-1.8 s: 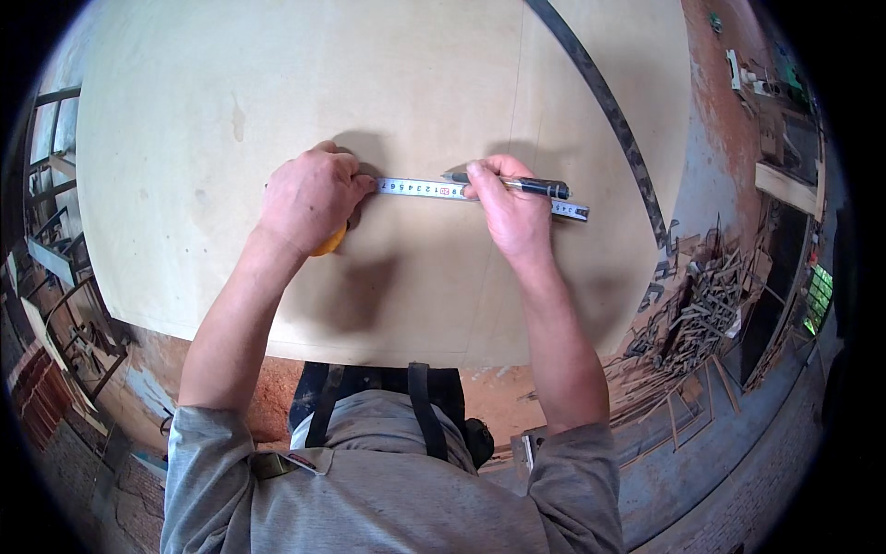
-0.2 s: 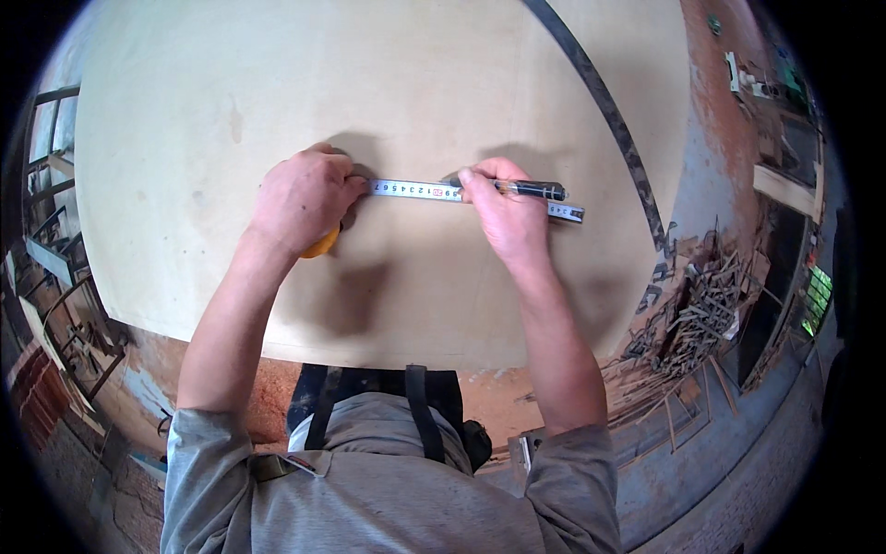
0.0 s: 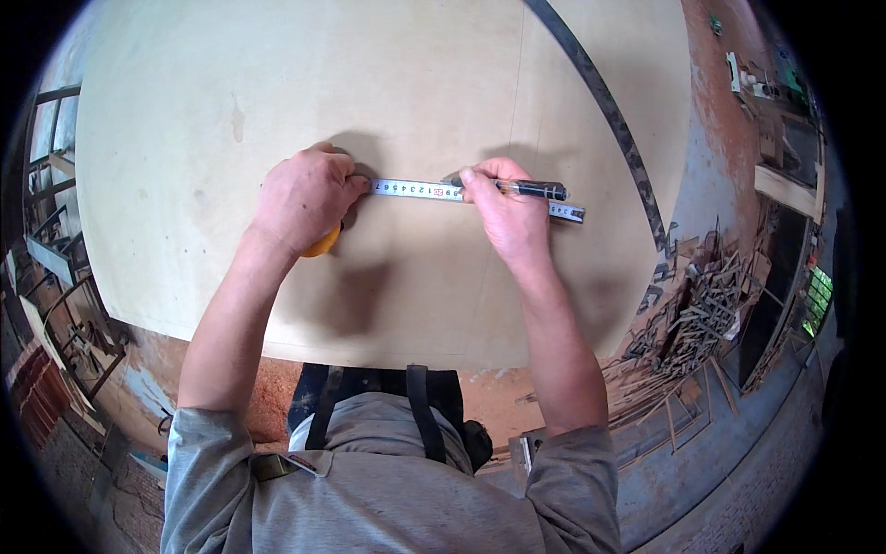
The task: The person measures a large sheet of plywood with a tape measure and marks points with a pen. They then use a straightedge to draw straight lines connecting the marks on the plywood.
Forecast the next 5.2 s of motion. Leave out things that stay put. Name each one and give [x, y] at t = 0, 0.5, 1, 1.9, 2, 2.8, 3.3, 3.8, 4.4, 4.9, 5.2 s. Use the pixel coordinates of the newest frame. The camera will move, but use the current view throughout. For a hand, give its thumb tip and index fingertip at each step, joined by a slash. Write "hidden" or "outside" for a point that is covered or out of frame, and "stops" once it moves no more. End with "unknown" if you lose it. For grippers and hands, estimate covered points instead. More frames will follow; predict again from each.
yellow tape measure: [323, 242] [322, 242] [321, 242] [323, 242] [323, 242] [321, 242] [300, 333] [295, 390] [311, 414] [304, 413] [301, 414]
black pen: [507, 186] [507, 186] [504, 185] [502, 186] [502, 187] [502, 186] [637, 200] [627, 151] [643, 203] [658, 244] [672, 241]
long steel straightedge: [612, 108] [612, 108] [612, 108] [612, 108] [612, 108] [612, 108] [568, 27] outside [546, 34] [624, 93] [620, 66]
left hand: [361, 182]/[340, 189] [360, 182]/[339, 189] [362, 183]/[343, 187] [362, 183]/[340, 188] [362, 184]/[340, 188] [360, 182]/[340, 189] [354, 298]/[334, 302] [305, 343]/[311, 349] [302, 370]/[315, 380] [296, 369]/[308, 380] [298, 372]/[308, 381]
right hand: [463, 172]/[466, 180] [464, 172]/[467, 182] [460, 172]/[464, 182] [458, 175]/[464, 184] [458, 174]/[464, 183] [458, 174]/[464, 182] [619, 169]/[625, 155] [621, 154]/[632, 133] [637, 182]/[640, 181] [650, 224]/[648, 229] [655, 214]/[659, 218]

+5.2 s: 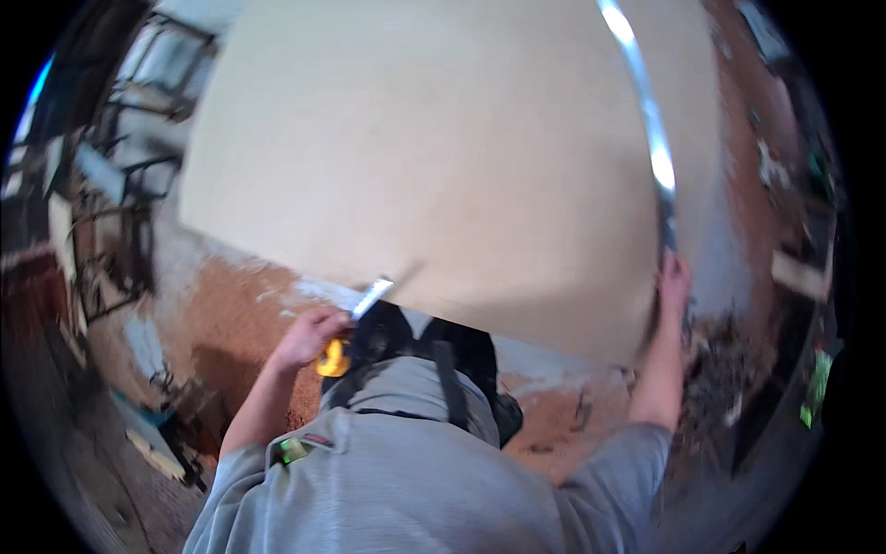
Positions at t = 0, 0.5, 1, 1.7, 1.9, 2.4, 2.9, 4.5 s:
yellow tape measure: [332, 360] [253, 349] [240, 331] [170, 269] [153, 247] [146, 185] [163, 153] [171, 137]
black pen: [680, 277] [641, 268] [643, 269] [224, 246] [199, 228] [231, 172] [245, 136] [273, 134]
long steel straightedge: [652, 125] [636, 84] [633, 96] [600, 71] stops
left hand: [344, 317]/[349, 330] [262, 310]/[268, 323] [252, 294]/[255, 303] [194, 247]/[196, 247] [176, 230]/[178, 227] [168, 172]/[173, 169] [189, 134]/[191, 134] [191, 121]/[196, 125]
right hand: [667, 251]/[670, 258] [633, 258]/[647, 259] [641, 256]/[653, 253] [224, 248]/[217, 236] [200, 229]/[193, 218] [229, 168]/[227, 155] [245, 135]/[242, 119] [274, 129]/[272, 115]

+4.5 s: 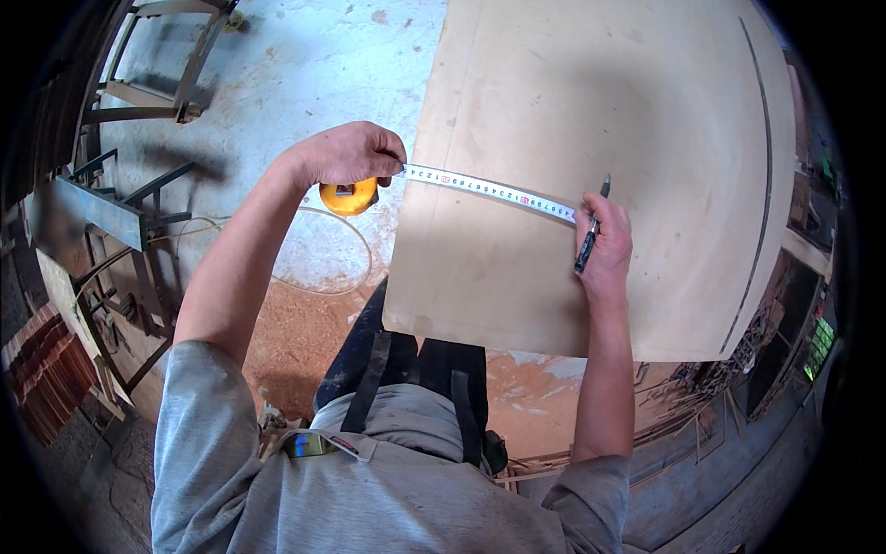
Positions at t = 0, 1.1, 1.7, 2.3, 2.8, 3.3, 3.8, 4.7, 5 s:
black pen: [592, 227] [604, 228] [604, 203] stops
right hand: [583, 216]/[587, 199] [592, 217]/[601, 198] [587, 181]/[579, 175] [581, 180]/[575, 178] [581, 185]/[578, 182] [580, 186]/[577, 184] stops

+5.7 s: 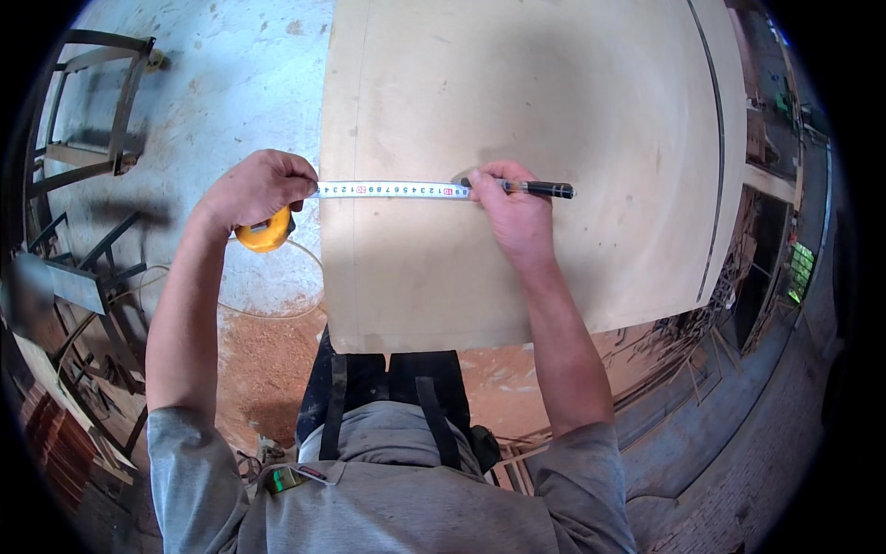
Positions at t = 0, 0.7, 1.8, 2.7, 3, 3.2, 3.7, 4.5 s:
black pen: [516, 186] [510, 186] [514, 185] [515, 186] [510, 185] [511, 184] [509, 185] [504, 207]

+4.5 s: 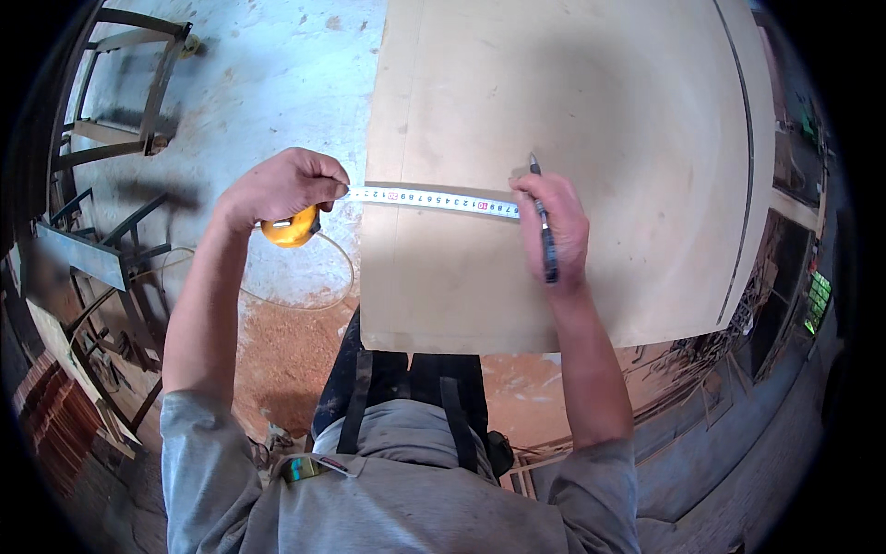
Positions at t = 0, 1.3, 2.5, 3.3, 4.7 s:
yellow tape measure: [289, 226] [303, 228] [304, 285] [311, 333] [309, 333]
black pen: [543, 219] [445, 209] [441, 269] [479, 291] [441, 307]
left hand: [346, 192]/[345, 196] [360, 194]/[361, 197] [353, 251]/[356, 254] [353, 302]/[354, 304] [350, 304]/[354, 303]
right hand: [521, 195]/[524, 181] [436, 198]/[437, 179] [430, 257]/[427, 243] [444, 280]/[442, 264] [400, 304]/[410, 300]

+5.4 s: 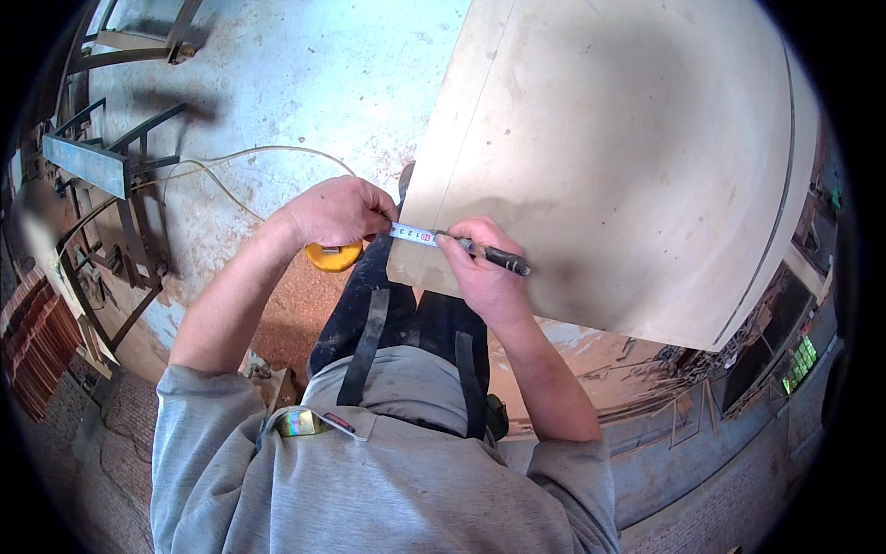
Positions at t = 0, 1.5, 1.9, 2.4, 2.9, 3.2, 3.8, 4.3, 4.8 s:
yellow tape measure: [334, 253] [331, 256] [335, 300] [345, 346] [402, 384] [424, 390] [426, 385] [356, 339] [348, 316]
black pen: [482, 251] [472, 252] [469, 297] [464, 332] [513, 361] [533, 367] [550, 359] [564, 339] [554, 326]
left hand: [385, 229]/[386, 230] [380, 230]/[384, 227] [388, 277]/[392, 275] [388, 310]/[391, 308] [442, 355]/[444, 350] [465, 362]/[467, 354] [470, 367]/[467, 347] [393, 305]/[392, 297] [378, 278]/[377, 271]
right hand: [439, 240]/[453, 236] [441, 241]/[450, 233] [449, 281]/[452, 268] [461, 325]/[457, 317] [511, 357]/[508, 354] [531, 361]/[529, 359] [549, 350]/[548, 350] [560, 326]/[563, 325] [550, 312]/[552, 303]

